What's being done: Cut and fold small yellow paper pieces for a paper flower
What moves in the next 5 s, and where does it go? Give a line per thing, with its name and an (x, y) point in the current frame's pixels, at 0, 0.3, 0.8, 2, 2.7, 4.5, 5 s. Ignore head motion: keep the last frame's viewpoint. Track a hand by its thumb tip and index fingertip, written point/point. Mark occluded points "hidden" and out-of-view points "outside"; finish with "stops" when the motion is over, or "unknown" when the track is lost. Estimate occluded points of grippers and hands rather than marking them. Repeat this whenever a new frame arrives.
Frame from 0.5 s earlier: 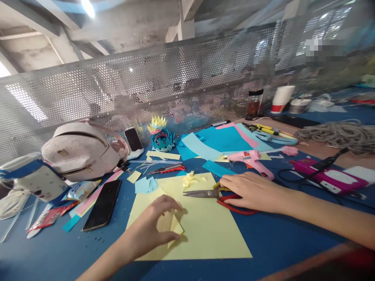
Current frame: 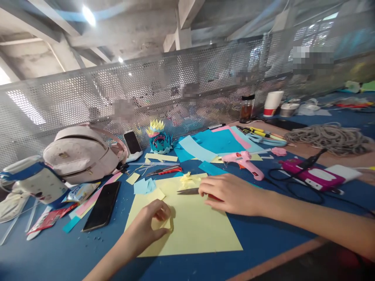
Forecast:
folded yellow paper triangle: (169, 222) (170, 220) (171, 212) (179, 224) (177, 226) (174, 227) (177, 225)
left hand: (165, 231)/(168, 218) (170, 228)/(167, 216) (172, 205)/(163, 209) (172, 214)/(175, 217) (167, 218)/(175, 219) (160, 237)/(179, 237) (166, 235)/(181, 236)
right hand: (206, 199)/(207, 199) (186, 225)/(182, 218) (174, 208)/(175, 204) (184, 212)/(178, 215) (183, 221)/(179, 227) (184, 243)/(170, 219) (183, 231)/(184, 221)

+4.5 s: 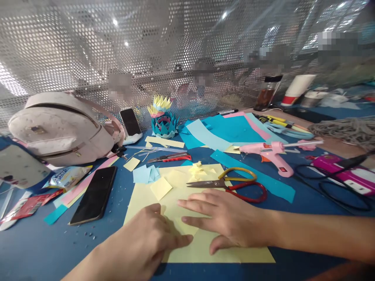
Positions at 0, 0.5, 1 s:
folded yellow paper triangle: (186, 227) (192, 228) (194, 223)
left hand: (171, 244)/(196, 245) (183, 248)/(201, 247) (183, 241)/(195, 233)
right hand: (203, 253)/(183, 219) (205, 242)/(201, 224) (193, 212)/(201, 216)

